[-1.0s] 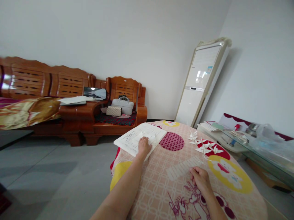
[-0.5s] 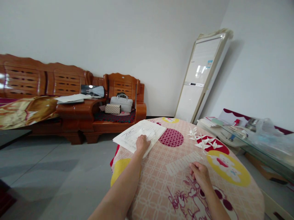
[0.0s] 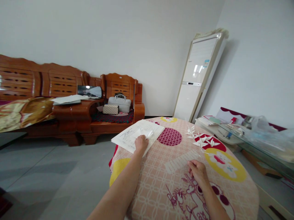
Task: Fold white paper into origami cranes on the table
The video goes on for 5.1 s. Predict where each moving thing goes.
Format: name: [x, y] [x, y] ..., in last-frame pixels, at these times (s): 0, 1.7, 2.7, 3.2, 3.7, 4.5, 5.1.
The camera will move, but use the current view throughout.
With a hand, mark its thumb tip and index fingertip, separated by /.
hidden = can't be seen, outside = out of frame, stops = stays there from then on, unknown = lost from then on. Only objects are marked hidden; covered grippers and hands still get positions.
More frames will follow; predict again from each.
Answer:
white square paper sheet: [146, 134] [179, 161] [182, 154] [180, 157] [174, 158] [177, 157] [177, 159]
left hand: [146, 139]/[145, 140] [160, 149]/[165, 146] [174, 151]/[172, 155] [171, 150]/[171, 153] [164, 151]/[166, 155] [172, 159]/[172, 156] [169, 157]/[170, 150]
right hand: [188, 161]/[189, 169] [196, 166]/[191, 154] [194, 160]/[193, 158] [197, 158]/[195, 157] [175, 174]/[176, 158] [183, 160]/[180, 154] [187, 163]/[185, 159]

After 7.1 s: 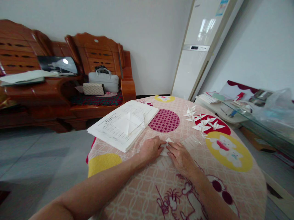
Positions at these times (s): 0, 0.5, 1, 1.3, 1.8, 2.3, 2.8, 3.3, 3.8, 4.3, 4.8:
white square paper sheet: [166, 147] [162, 149] [163, 148] [166, 147] [173, 150] [171, 149] [171, 149] [174, 150] [170, 147] [168, 149] [167, 149]
left hand: [162, 147]/[166, 143] [155, 154]/[161, 145] [153, 152]/[163, 150] [162, 153]/[165, 155] [165, 151]/[171, 150] [166, 153]/[171, 150] [165, 153]/[172, 150] [165, 153]/[172, 150] [168, 159]/[172, 160] [154, 156]/[157, 163] [154, 146]/[157, 147]
right hand: [169, 152]/[163, 148] [169, 153]/[164, 149] [168, 154]/[163, 149] [168, 154]/[164, 151] [184, 150]/[177, 148] [176, 153]/[174, 155] [177, 156]/[175, 157] [188, 148]/[188, 149] [175, 151]/[175, 152] stops

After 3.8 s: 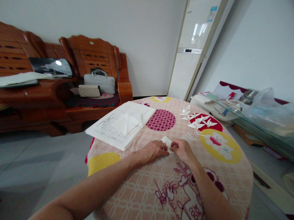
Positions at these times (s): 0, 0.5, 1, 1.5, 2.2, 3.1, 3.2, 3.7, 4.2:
white square paper sheet: [167, 144] [165, 146] [164, 146] [169, 149] [170, 150] [173, 155] [172, 157] [167, 148] [166, 145]
left hand: [165, 155]/[169, 157] [152, 153]/[155, 159] [152, 144]/[155, 144] [164, 150]/[164, 147] [165, 146]/[162, 147] [173, 149]/[169, 150] [173, 148]/[170, 150] [167, 137]/[162, 141] [167, 136]/[162, 140]
right hand: [172, 148]/[172, 149] [171, 149]/[171, 149] [171, 149]/[171, 148] [172, 147]/[171, 141] [174, 146]/[173, 142] [176, 147]/[178, 151] [175, 149]/[177, 153] [178, 147]/[179, 153] [180, 147]/[179, 137]

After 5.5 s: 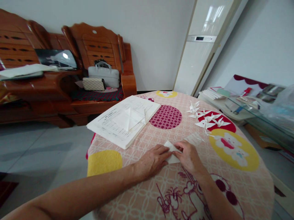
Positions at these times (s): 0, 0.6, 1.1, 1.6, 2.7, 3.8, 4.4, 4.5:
left hand: [167, 163]/[174, 155] [168, 163]/[171, 159] [165, 162]/[163, 164] [163, 161]/[171, 159] [162, 164]/[174, 155] [164, 168]/[175, 163] stops
right hand: [176, 150]/[173, 148] [172, 145]/[173, 149] [172, 145]/[174, 149] [172, 145]/[174, 150] [179, 152]/[176, 148] [179, 154]/[177, 156] [188, 161]/[188, 162] [196, 160]/[196, 162]

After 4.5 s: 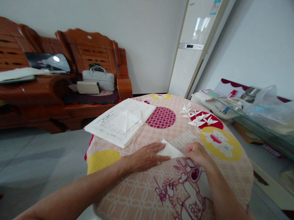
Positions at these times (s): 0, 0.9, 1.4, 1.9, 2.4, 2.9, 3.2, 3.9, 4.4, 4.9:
left hand: [160, 163]/[171, 159] [160, 163]/[170, 159] [160, 163]/[170, 159] [153, 166]/[162, 161] [145, 147]/[151, 143] [166, 146]/[164, 143] [167, 141]/[162, 142] [169, 139]/[165, 141] stops
right hand: [189, 155]/[189, 157] [189, 156]/[189, 158] [176, 156]/[176, 156] [183, 156]/[183, 157] [185, 156]/[185, 155] [183, 156]/[183, 155] [189, 141]/[188, 144] [179, 142]/[177, 147] stops

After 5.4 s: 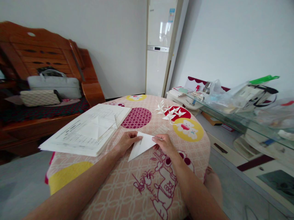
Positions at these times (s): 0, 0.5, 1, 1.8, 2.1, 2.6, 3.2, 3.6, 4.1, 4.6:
white square paper sheet: [143, 144] [143, 144] [141, 149] [141, 151] [140, 152] [140, 151] [139, 152] [139, 153] [138, 152] [145, 155]
left hand: [143, 138]/[141, 140] [143, 137]/[141, 139] [143, 139]/[141, 142] [142, 139]/[140, 142] [141, 139]/[140, 142] [140, 139]/[139, 142] [140, 140]/[140, 142] [139, 140]/[140, 142] [140, 138]/[137, 143] [143, 141]/[141, 146]
right hand: [152, 138]/[152, 143] [152, 139]/[153, 145] [151, 142]/[151, 147] [148, 146]/[144, 138] [147, 147]/[143, 138] [147, 147]/[143, 139] [147, 148]/[142, 140] [147, 148]/[142, 140] [147, 147]/[143, 140] [147, 143]/[149, 151]

